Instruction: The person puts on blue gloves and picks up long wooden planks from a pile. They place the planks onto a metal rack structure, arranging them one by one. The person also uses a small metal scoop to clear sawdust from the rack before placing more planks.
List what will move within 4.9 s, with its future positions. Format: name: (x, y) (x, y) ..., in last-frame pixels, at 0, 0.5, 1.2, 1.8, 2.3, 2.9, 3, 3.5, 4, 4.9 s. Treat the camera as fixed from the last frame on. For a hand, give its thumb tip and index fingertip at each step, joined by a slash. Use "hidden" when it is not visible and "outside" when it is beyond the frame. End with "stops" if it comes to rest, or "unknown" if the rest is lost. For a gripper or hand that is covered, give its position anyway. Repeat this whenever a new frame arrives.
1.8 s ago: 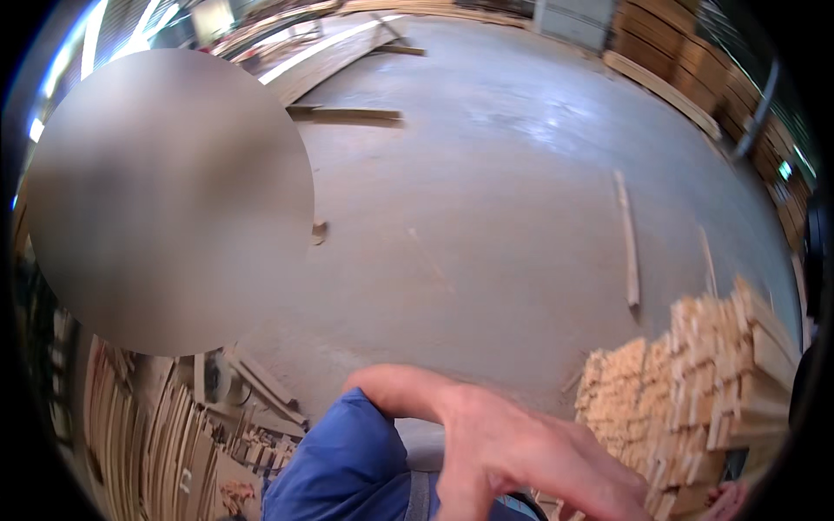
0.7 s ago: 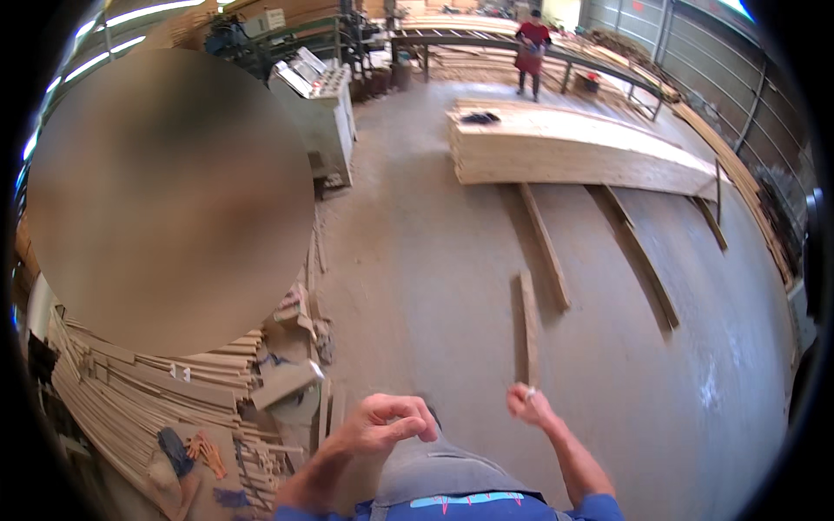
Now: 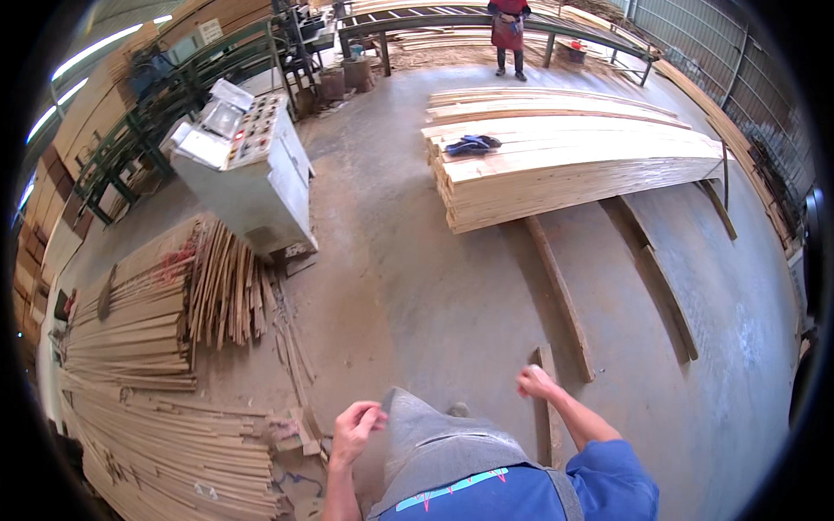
left hand: (377, 409)/(382, 406) (356, 214)/(357, 215) (447, 135)/(452, 130) (469, 137)/(468, 137) (434, 91)/(430, 96) (382, 61)/(384, 64) (379, 61)/(381, 63) (376, 49)/(377, 49) (387, 45)/(388, 46) (408, 23)/(413, 24)
right hand: (521, 381)/(522, 387) (458, 247)/(458, 252) (456, 158)/(464, 168) (468, 150)/(470, 153) (425, 94)/(426, 100) (384, 63)/(381, 66) (381, 61)/(380, 64) (380, 47)/(381, 50) (382, 43)/(384, 45) (392, 25)/(395, 27)

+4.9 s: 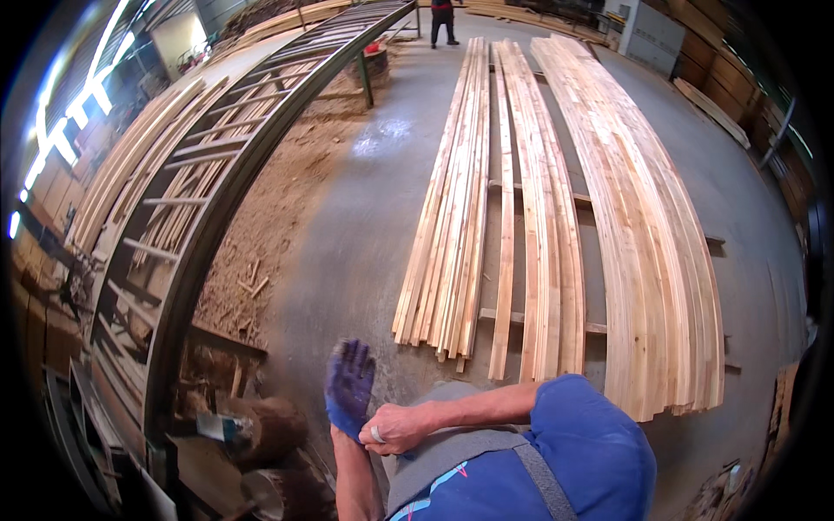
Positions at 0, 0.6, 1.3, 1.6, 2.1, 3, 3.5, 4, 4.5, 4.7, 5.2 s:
bundle of long wooden planks: hidden hidden hidden hidden hidden hidden (456, 216) (456, 216) (460, 265) (463, 263) (458, 237)
left hand: (337, 362)/(347, 344) (293, 349)/(316, 353) (357, 353)/(370, 355) (381, 353)/(385, 370) (357, 323)/(371, 328) (443, 353)/(441, 360) (452, 352)/(449, 352) (396, 341)/(396, 347) (435, 345)/(430, 348) (438, 343)/(429, 349) (437, 331)/(437, 340)
right hand: (370, 449)/(379, 441) (305, 344)/(312, 341) (372, 353)/(371, 334) (390, 340)/(385, 329) (353, 363)/(371, 340) (445, 364)/(436, 358) (420, 352)/(417, 344) (446, 355)/(456, 358) (440, 353)/(454, 354) (439, 349)/(453, 352) (434, 342)/(436, 344)

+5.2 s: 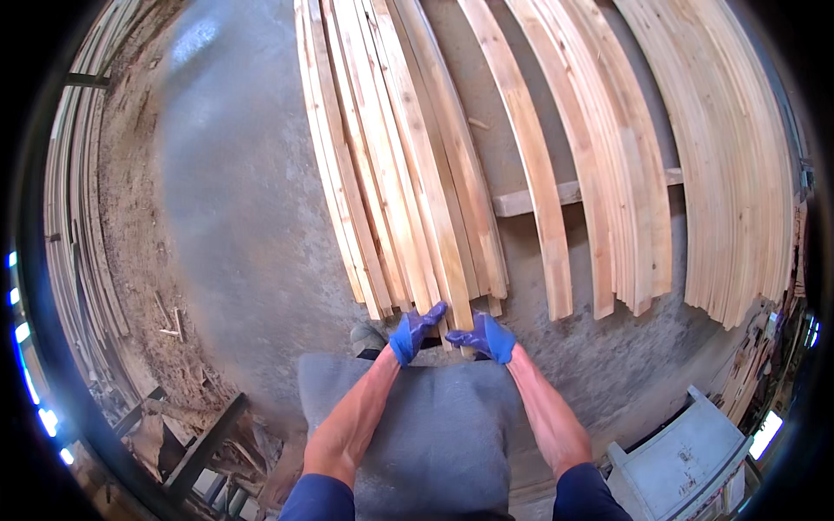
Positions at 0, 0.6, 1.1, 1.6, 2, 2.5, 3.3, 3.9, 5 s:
left hand: (441, 304)/(444, 307) (383, 385)/(431, 360) (178, 500)/(283, 510) unknown
right hand: (447, 337)/(448, 325) (405, 503)/(499, 410) outside unknown

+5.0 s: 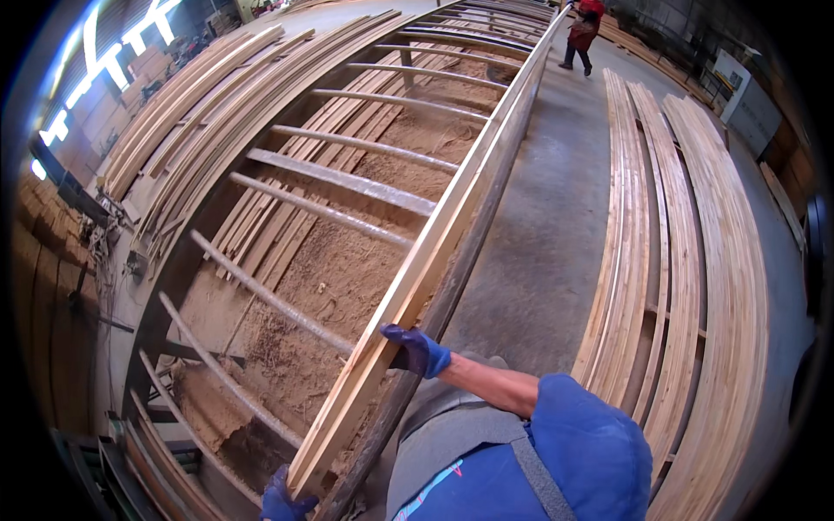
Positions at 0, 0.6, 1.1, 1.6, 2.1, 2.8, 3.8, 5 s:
bundle of long wooden planks: (460, 208) (382, 241) (386, 231) (394, 226) (422, 180) (431, 171) (410, 165) (417, 166)
long thin wooden plank: hidden hidden (371, 170) (371, 170) (371, 170) (371, 170) (371, 170) (335, 156)
left hand: (309, 497)/(288, 466) (293, 480)/(264, 460) (301, 464)/(302, 459) (307, 468)/(296, 461) (329, 474)/(304, 462) (305, 480)/(287, 463) (277, 503)/(257, 487) (247, 398)/(228, 387)
right hand: (389, 332)/(377, 327) (313, 387)/(323, 403) (322, 403)/(326, 415) (389, 272)/(373, 276) (411, 230)/(401, 234) (406, 239)/(394, 244) (352, 284)/(343, 287) (329, 220)/(330, 227)

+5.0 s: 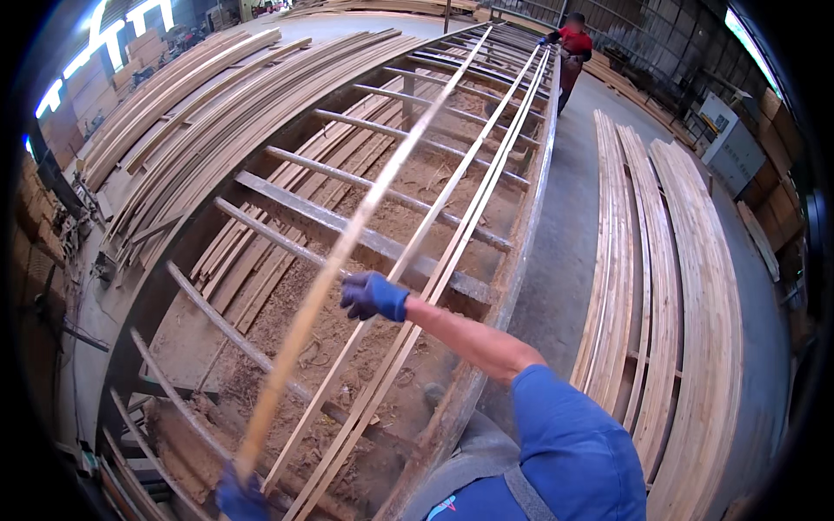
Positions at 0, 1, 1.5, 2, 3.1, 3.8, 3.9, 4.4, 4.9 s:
bundle of long wooden planks: (450, 234) (457, 248) (447, 257) (355, 424) (400, 370) (349, 454) (347, 454) (345, 458) (369, 404)
long thin wooden plank: (361, 219) (198, 406) stops
left hand: (251, 480)/(228, 468) (354, 472)/(319, 448) (373, 480)/(341, 465) (368, 480)/(328, 481) outside outside outside outside outside
right hand: (344, 291)/(341, 295) (418, 362)/(390, 339) (418, 358)/(404, 349) (419, 352)/(381, 339) (313, 488)/(325, 476) (325, 462)/(335, 452) (328, 464)/(334, 455) (331, 468)/(328, 456) (337, 474)/(339, 467)

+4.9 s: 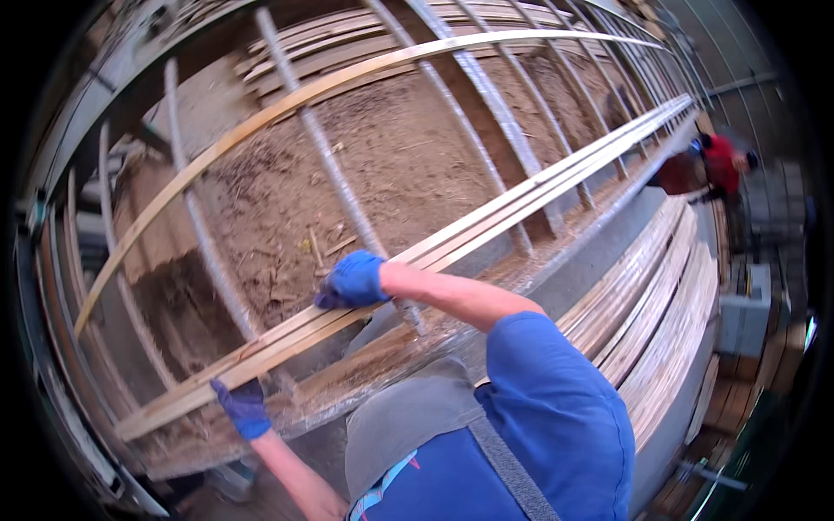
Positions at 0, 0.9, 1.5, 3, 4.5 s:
bundle of long wooden planks: (443, 250) (484, 223) (486, 214) (325, 310) (319, 311)
left hand: (211, 382)/(229, 362) (209, 367)/(227, 345) (205, 359)/(225, 339) (223, 378)/(236, 336) (222, 351)/(234, 337)
right hand: (330, 304)/(333, 297) (345, 323)/(330, 285) (351, 321)/(331, 289) (343, 322)/(333, 286) (343, 283)/(341, 277)

